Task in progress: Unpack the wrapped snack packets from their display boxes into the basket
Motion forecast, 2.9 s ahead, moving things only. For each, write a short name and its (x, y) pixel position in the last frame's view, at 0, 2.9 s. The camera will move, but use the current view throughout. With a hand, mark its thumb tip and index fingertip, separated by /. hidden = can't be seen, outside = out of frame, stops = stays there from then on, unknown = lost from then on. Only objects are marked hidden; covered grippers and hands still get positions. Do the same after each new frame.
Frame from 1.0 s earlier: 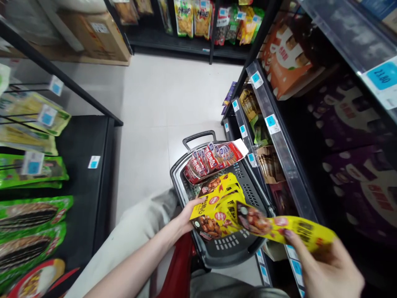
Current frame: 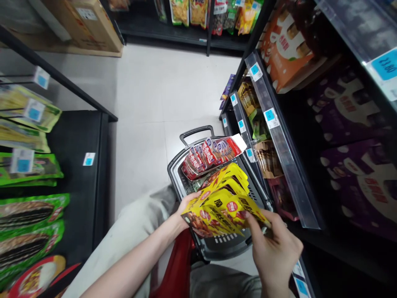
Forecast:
left hand: (202, 194)/(214, 195) (195, 197)/(207, 199)
right hand: (248, 211)/(250, 212) (245, 230)/(235, 214)

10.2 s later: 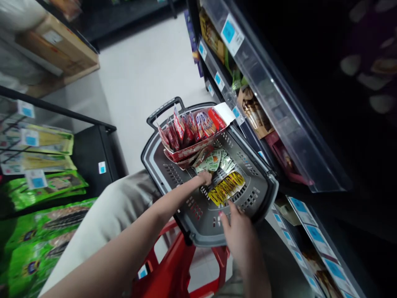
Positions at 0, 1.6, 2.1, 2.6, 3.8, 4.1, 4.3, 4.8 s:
bunch of yellow snack packets: (226, 188) (232, 192) (231, 188) outside stops
red display box with white flap: (194, 134) (194, 134) (194, 134) (190, 132) (242, 196) (242, 192) (241, 192) (238, 197)
left hand: (213, 181)/(212, 178) (227, 205)/(227, 200) (226, 196)/(225, 191) (182, 162)/(166, 146) (219, 222)/(221, 200) (228, 190)/(227, 186) (233, 190)/(234, 182) (222, 193)/(230, 184)
right hand: (226, 212)/(228, 201) (261, 211)/(261, 203) (256, 211)/(256, 203) (253, 205)/(254, 199) (265, 208)/(264, 204) (261, 210)/(262, 206) stops

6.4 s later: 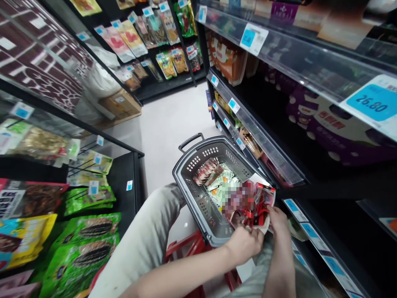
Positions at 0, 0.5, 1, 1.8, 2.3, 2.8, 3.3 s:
box of brown-and-white snack packets: (208, 173) (208, 173) (208, 173) (210, 171) (210, 159) (206, 174) (205, 183)
left hand: (256, 239)/(258, 233) (246, 237)/(250, 229) (207, 183)/(210, 183) (216, 178)/(208, 166) (215, 166)/(206, 155) (209, 183)/(198, 162) (214, 184)/(200, 168)
right hand: (269, 206)/(266, 207) (266, 207)/(265, 210) (274, 210)/(270, 212) (274, 211)/(276, 214) (275, 210)/(275, 212) (275, 212)/(274, 215) (280, 211)/(280, 216)

